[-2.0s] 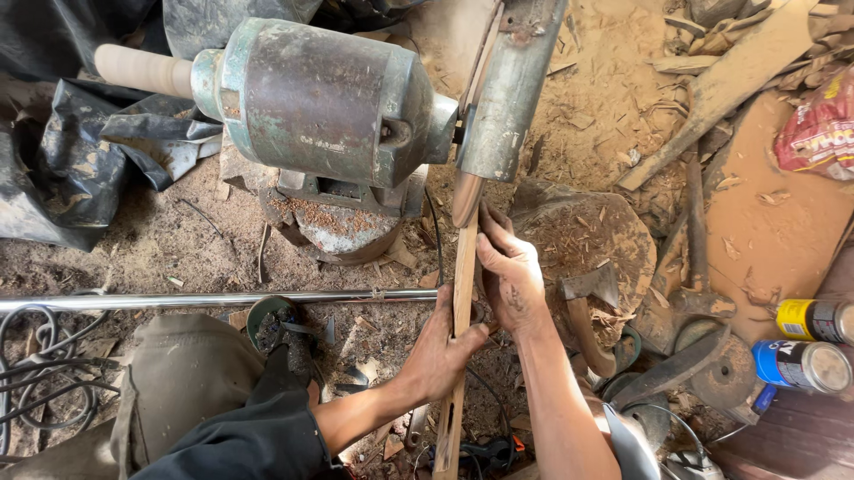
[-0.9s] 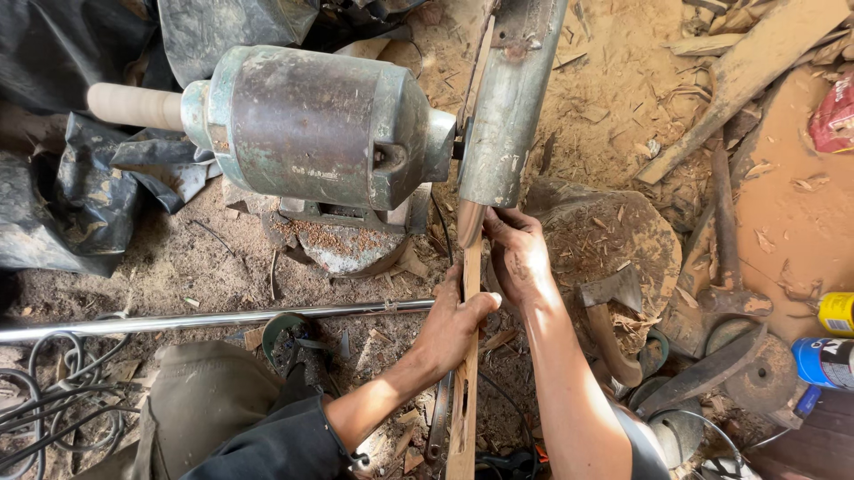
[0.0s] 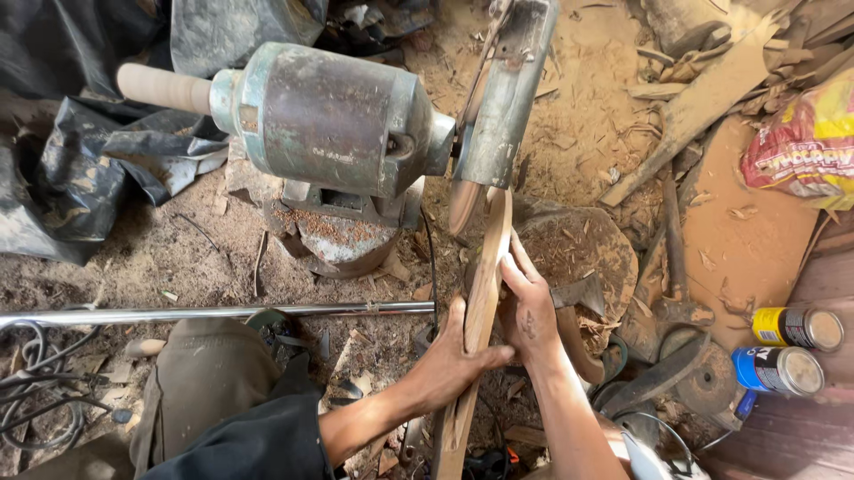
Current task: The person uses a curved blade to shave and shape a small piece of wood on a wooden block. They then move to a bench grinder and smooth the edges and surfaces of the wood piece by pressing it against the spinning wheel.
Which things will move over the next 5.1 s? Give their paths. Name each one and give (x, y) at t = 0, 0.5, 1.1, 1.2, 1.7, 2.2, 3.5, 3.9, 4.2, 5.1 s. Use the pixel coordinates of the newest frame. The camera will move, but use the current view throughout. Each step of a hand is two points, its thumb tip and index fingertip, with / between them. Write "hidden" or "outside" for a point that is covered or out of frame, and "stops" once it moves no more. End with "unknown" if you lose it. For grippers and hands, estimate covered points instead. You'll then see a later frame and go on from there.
curved wooden knife sheath piece: (483, 304) (463, 261) (459, 266) (460, 269) (454, 287) (463, 253) (461, 280) (468, 264) (471, 261) (478, 256)
left hand: (518, 350)/(456, 288) (492, 283)/(445, 258) (489, 290)/(448, 267) (487, 296)/(450, 273) (482, 321)/(430, 297) (492, 270)/(440, 253) (442, 288)/(461, 286) (443, 261)/(461, 289) (441, 262)/(465, 268) (497, 288)/(446, 262)
right hand: (506, 258)/(505, 229) (481, 209)/(472, 193) (479, 214)/(466, 206) (477, 219)/(466, 207) (471, 244)/(462, 224) (485, 200)/(473, 195) (475, 232)/(468, 215) (483, 212)/(474, 199) (496, 217)/(479, 208) (490, 211)/(475, 214)

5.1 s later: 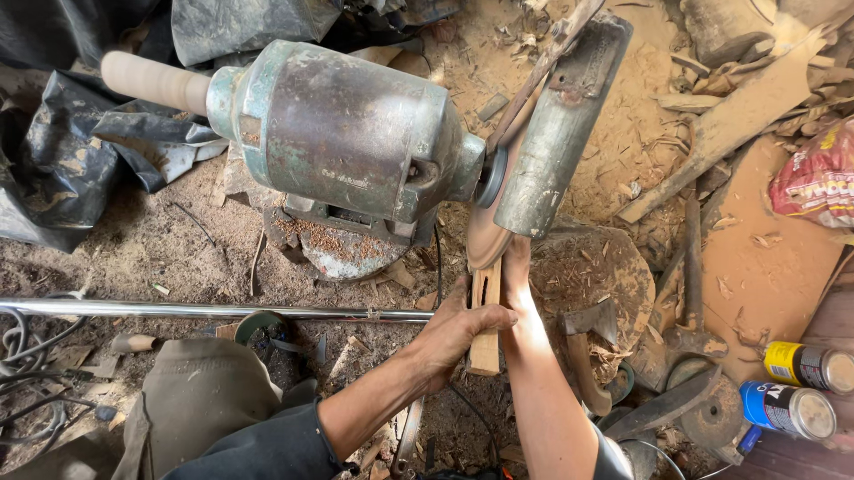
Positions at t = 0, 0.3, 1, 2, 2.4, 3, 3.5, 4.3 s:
curved wooden knife sheath piece: (490, 277) (488, 274) (483, 272) (520, 263) (496, 272) (492, 273) (489, 273) (509, 267)
left hand: (514, 326)/(456, 283) (512, 311)/(473, 271) (509, 307)/(498, 303) (478, 309)/(506, 316) (464, 278)/(495, 284) (464, 282)/(492, 282) (457, 287)/(491, 294) (464, 312)/(476, 318)
right hand: (503, 226)/(487, 227) (501, 226)/(485, 227) (497, 227)/(482, 227) (553, 219)/(519, 204) (518, 210)/(496, 202) (514, 226)/(503, 209) (513, 232)/(496, 221) (536, 247)/(505, 230)

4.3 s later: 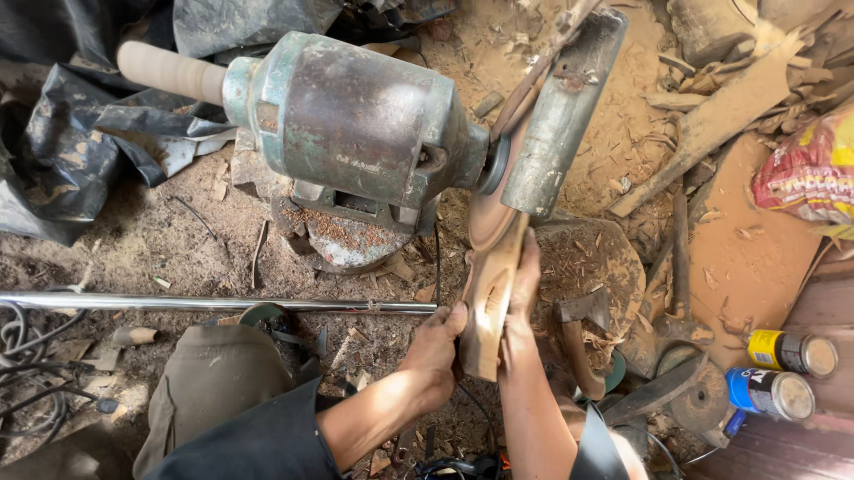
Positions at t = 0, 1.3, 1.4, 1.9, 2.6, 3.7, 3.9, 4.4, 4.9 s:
curved wooden knife sheath piece: (502, 260) (478, 267) (479, 267) (472, 265) (472, 266) (475, 268) (478, 269) (475, 268) (529, 292)
left hand: (459, 302)/(470, 309) (483, 341)/(463, 297) (485, 341)/(471, 304) (478, 379)/(461, 319) (492, 323)/(487, 314) (487, 376)/(473, 330) (494, 357)/(486, 314) (493, 344)/(480, 309) (495, 392)/(455, 333)
right hand: (527, 240)/(497, 225) (500, 229)/(497, 214) (499, 232)/(497, 216) (497, 241)/(485, 227) (490, 224)/(477, 223) (497, 240)/(480, 234) (494, 232)/(483, 225) (499, 233)/(495, 223) (564, 279)/(548, 263)

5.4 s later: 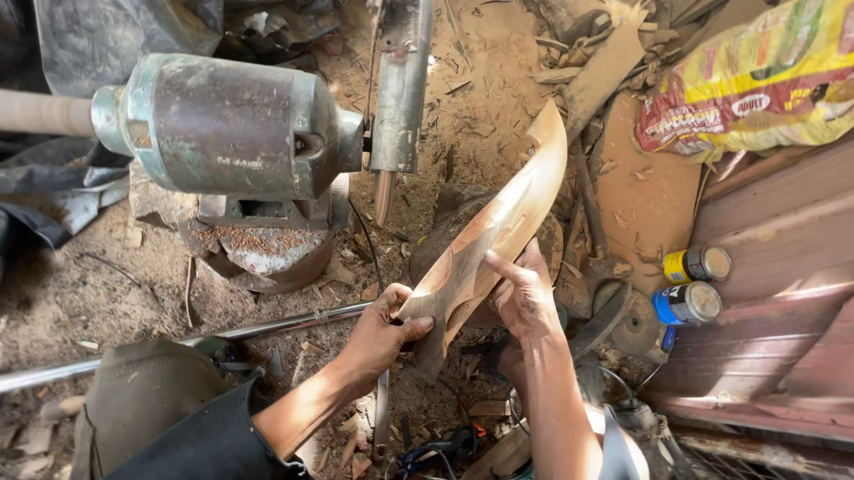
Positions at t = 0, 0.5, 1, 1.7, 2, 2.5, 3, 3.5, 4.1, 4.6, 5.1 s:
curved wooden knife sheath piece: (491, 243) (497, 241) (489, 246) (491, 260) (492, 257) (489, 266) (493, 283) (480, 274) (464, 258) (488, 280) (492, 313)
left hand: (429, 320)/(425, 309) (445, 322)/(451, 306) (441, 324)/(447, 306) (440, 338)/(448, 316) (440, 340)/(447, 319) (434, 336)/(443, 314) (436, 326)/(441, 317) (438, 354)/(403, 290) (423, 343)/(399, 290) (420, 357)/(416, 294) (425, 296)/(436, 298)
right hand: (492, 252)/(505, 220) (510, 252)/(504, 231) (457, 292)/(505, 235) (531, 242)/(501, 257) (528, 241)/(499, 260) (531, 248)/(506, 262) (550, 255)/(538, 250) (524, 265)/(524, 251) (501, 254)/(496, 229) (501, 312)/(501, 255) (441, 323)/(489, 279)

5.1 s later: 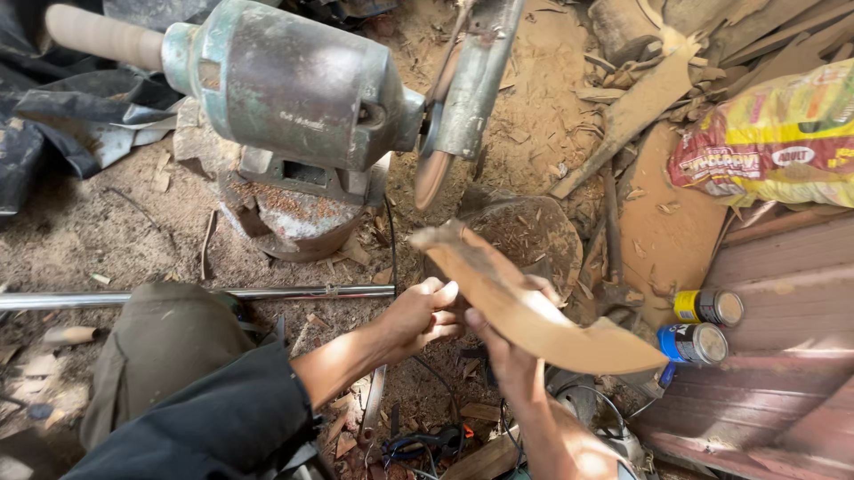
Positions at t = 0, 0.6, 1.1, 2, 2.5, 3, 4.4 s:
curved wooden knife sheath piece: (523, 313) (474, 319) (490, 278) (476, 297) (479, 289) (481, 291) (431, 270)
left hand: (454, 287)/(461, 292) (457, 290)/(463, 272) (438, 306)/(456, 295) (468, 363)/(446, 336) (465, 304)/(463, 300) (475, 357)/(452, 312) (447, 341)/(409, 290)
right hand: (470, 315)/(524, 279) (508, 292)/(486, 288) (528, 295)/(571, 257) (498, 290)/(496, 277) (514, 270)/(503, 261) (537, 261)/(527, 239) (467, 195)/(443, 192)

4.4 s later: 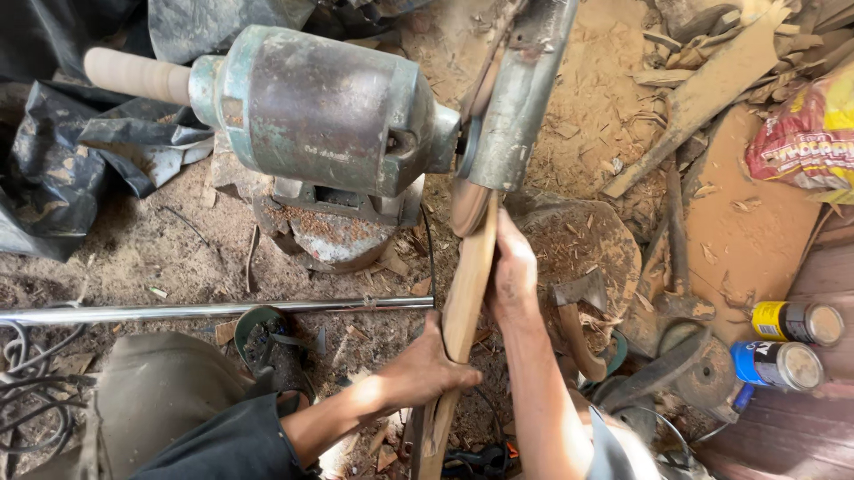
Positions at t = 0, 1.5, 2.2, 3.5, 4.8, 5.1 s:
curved wooden knife sheath piece: (466, 296) (503, 317) (528, 331) (480, 252) (470, 250) (473, 248)
left hand: (482, 379)/(442, 314) (485, 330)/(491, 320) (489, 324)/(502, 335) (481, 275)/(477, 261) (478, 267)/(479, 253) (478, 259)/(481, 242)
right hand: (506, 214)/(480, 208) (544, 278)/(540, 259) (490, 353)/(508, 295) (575, 163)/(558, 125) (528, 129)/(502, 113) (523, 125)/(498, 108)

